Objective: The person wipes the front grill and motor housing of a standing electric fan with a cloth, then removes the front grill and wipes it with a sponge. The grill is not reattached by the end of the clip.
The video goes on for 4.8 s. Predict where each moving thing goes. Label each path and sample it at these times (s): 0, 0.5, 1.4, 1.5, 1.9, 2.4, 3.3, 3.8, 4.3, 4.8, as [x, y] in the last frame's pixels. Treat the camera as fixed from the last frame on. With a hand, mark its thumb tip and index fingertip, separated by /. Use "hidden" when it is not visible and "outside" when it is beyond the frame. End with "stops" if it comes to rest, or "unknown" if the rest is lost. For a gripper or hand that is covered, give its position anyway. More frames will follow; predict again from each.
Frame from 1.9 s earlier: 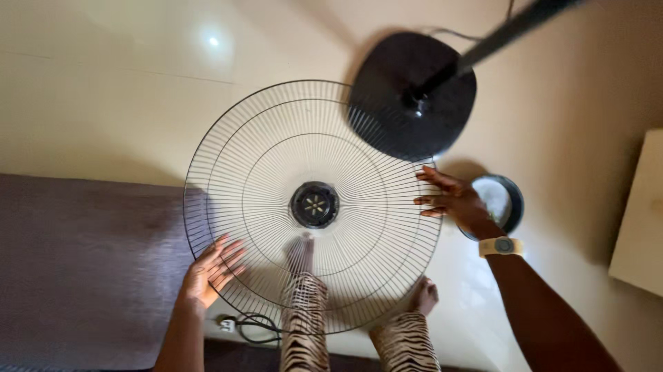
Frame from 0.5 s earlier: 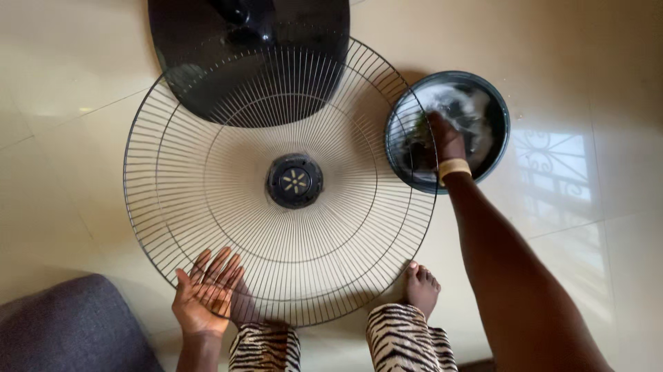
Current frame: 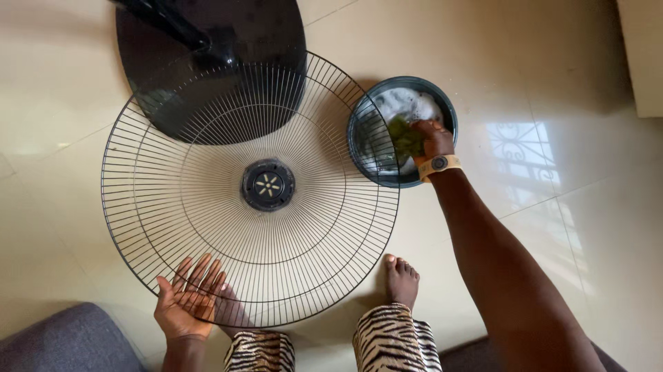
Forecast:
round wire fan grill: [263, 185] [284, 124] [273, 172] [277, 169] [265, 189] [295, 315] outside outside outside outside
green mesh sponge: [404, 139] [416, 139] [444, 154] [448, 156] [470, 168] [357, 316] outside outside outside [315, 368]
left hand: [155, 279]/[190, 260] [167, 215]/[203, 196] [140, 266]/[184, 243] [144, 265]/[186, 241] [121, 276]/[168, 249] [108, 357]/[169, 314] outside outside outside outside
right hand: [418, 123]/[419, 121] [416, 134]/[412, 132] [444, 112]/[446, 126] [448, 107]/[452, 129] [491, 120]/[472, 146] [341, 320]/[357, 278] outside outside outside outside/[320, 361]

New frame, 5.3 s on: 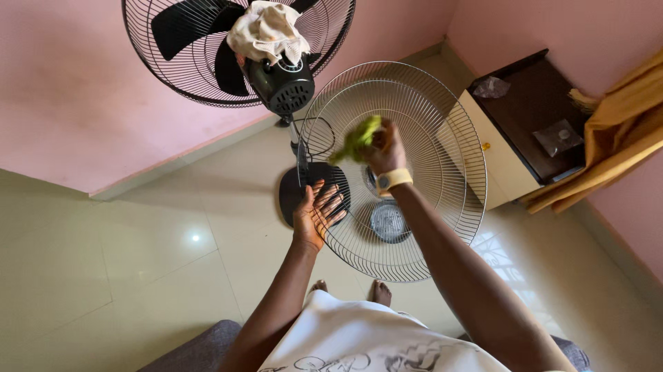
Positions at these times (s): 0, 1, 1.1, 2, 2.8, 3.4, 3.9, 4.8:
round wire fan grill: [386, 173] [395, 177] [394, 178] [392, 183] [398, 202] [360, 188] [376, 187] [380, 180]
green mesh sponge: [359, 138] [335, 170] [364, 134] [314, 168] [361, 120] [347, 189] [341, 205] [348, 199]
left hand: [306, 188]/[323, 181] [303, 192]/[328, 189] [301, 195]/[322, 187] [307, 197]/[328, 193] [353, 231]/[345, 199] [331, 171]/[350, 183] [332, 189]/[343, 196] [322, 215]/[331, 204]
right hand: [361, 150]/[374, 125] [344, 171]/[337, 163] [365, 135]/[358, 131] [326, 176]/[317, 171] [347, 130]/[360, 118] [349, 204]/[348, 187] [350, 215]/[347, 203] [356, 208]/[351, 205]

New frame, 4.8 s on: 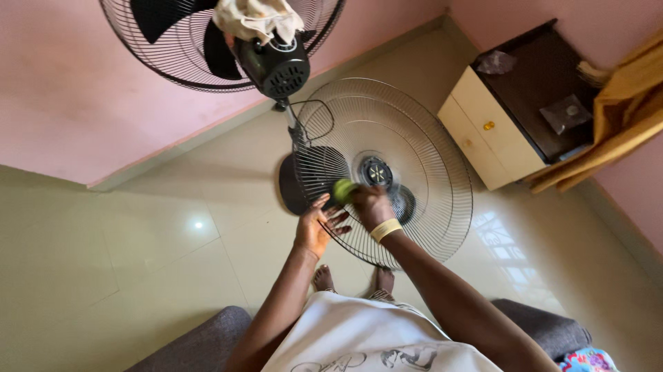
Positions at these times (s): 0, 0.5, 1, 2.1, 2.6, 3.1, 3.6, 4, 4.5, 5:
round wire fan grill: [378, 173] [379, 178] [370, 179] [372, 184] [398, 175] [383, 167] [389, 174] stops
green mesh sponge: [345, 192] [359, 170] [350, 169] [337, 170] [347, 152] [344, 157] [352, 142] [356, 156] [362, 152] [339, 164]
left hand: [319, 210]/[328, 198] [322, 222]/[329, 200] [314, 221]/[315, 195] [321, 218]/[327, 200] [339, 212]/[344, 193] [341, 197]/[339, 177] [338, 196]/[337, 176] [336, 192]/[332, 166] [341, 196]/[335, 167] [350, 213]/[345, 179]
right hand: [353, 201]/[349, 198] [358, 186]/[351, 178] [351, 181]/[347, 174] [333, 174]/[340, 175] [349, 160]/[349, 156] [345, 169]/[342, 156] [344, 163]/[354, 145] [352, 159]/[353, 149] [363, 148]/[362, 143] [331, 171]/[339, 156]

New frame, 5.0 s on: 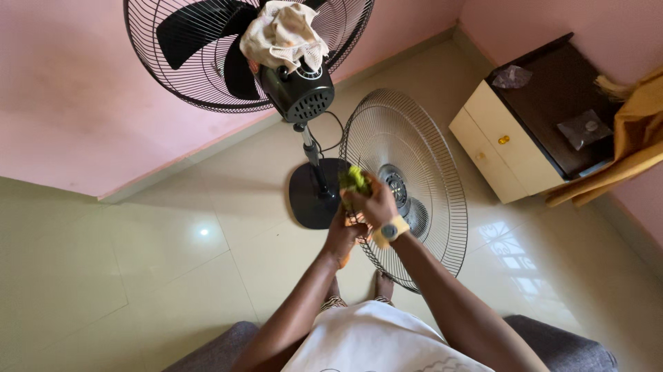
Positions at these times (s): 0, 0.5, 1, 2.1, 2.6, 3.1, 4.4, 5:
round wire fan grill: [399, 190] [388, 194] [376, 189] [383, 191] [388, 192] [387, 188] [394, 188] [406, 190]
green mesh sponge: [354, 182] [369, 194] [361, 239] [343, 219] [343, 210] [343, 207] [331, 181] [340, 171]
left hand: [365, 230]/[360, 195] [351, 184]/[357, 188] [333, 217]/[344, 208] [342, 232]/[355, 216] [340, 236]/[351, 214] [339, 235]/[349, 210] [338, 231]/[343, 204] [350, 220]/[354, 191]
right hand: [347, 189]/[354, 173] [365, 205]/[368, 185] [362, 239]/[347, 222] [349, 221]/[347, 211] [349, 215]/[343, 205] [348, 222]/[347, 206] [339, 189]/[336, 178] [329, 181]/[340, 165]

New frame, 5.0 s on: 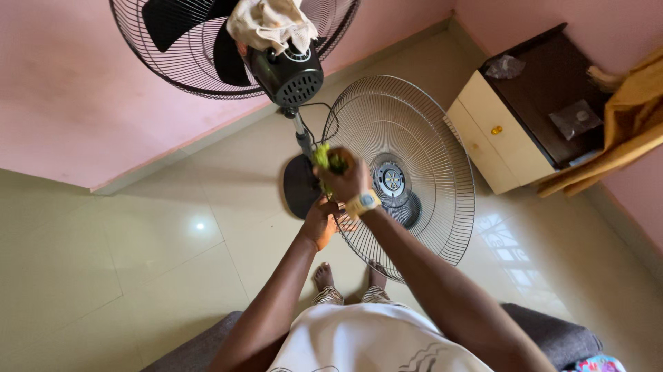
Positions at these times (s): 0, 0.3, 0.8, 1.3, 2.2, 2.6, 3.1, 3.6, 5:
round wire fan grill: [394, 180] [394, 188] [389, 193] [392, 193] [380, 178] [375, 174] [378, 176] [389, 175] [399, 168]
green mesh sponge: [327, 160] [333, 147] [332, 175] [348, 177] [333, 199] [329, 189] [348, 179] [366, 152] [383, 148]
left hand: [337, 210]/[342, 181] [342, 213]/[338, 187] [343, 210]/[343, 194] [317, 173]/[352, 195] [324, 221]/[336, 201] [323, 220]/[333, 196] [323, 225]/[329, 195] [322, 222]/[332, 189] [323, 197]/[326, 164]
right hand: [316, 171]/[328, 155] [323, 156]/[339, 149] [321, 183]/[334, 169] [341, 187]/[352, 176] [342, 210]/[334, 206] [340, 203]/[331, 192] [353, 185]/[348, 180] [360, 157]/[355, 150] [372, 162]/[370, 147]

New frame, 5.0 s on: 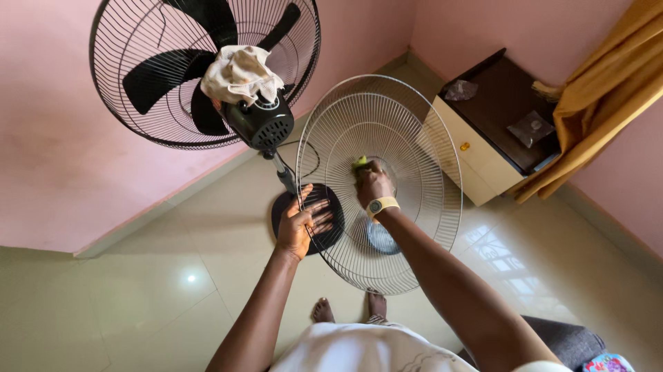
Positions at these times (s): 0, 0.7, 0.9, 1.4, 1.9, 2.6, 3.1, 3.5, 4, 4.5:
round wire fan grill: [377, 183] [374, 185] [377, 187] [382, 199] [371, 188] [367, 188] [363, 179] [369, 191] [366, 173] [368, 172]
green mesh sponge: [362, 166] [358, 141] [337, 138] [354, 168] [337, 173] [350, 170] [345, 185] [404, 152] [370, 162] [355, 172]
left hand: [309, 218]/[309, 188] [306, 205]/[305, 178] [308, 205]/[308, 179] [304, 214]/[302, 190] [305, 217]/[301, 185] [295, 217]/[289, 187] [283, 215]/[277, 191] [282, 228]/[277, 198] [283, 210]/[278, 186] [284, 207]/[280, 183]
right hand: [353, 181]/[349, 167] [358, 140]/[365, 125] [334, 152]/[351, 125] [352, 173]/[353, 160] [340, 177]/[344, 169] [350, 186]/[350, 172] [348, 182]/[342, 171] [417, 141]/[412, 141] [363, 161]/[360, 156] [370, 165]/[364, 154]

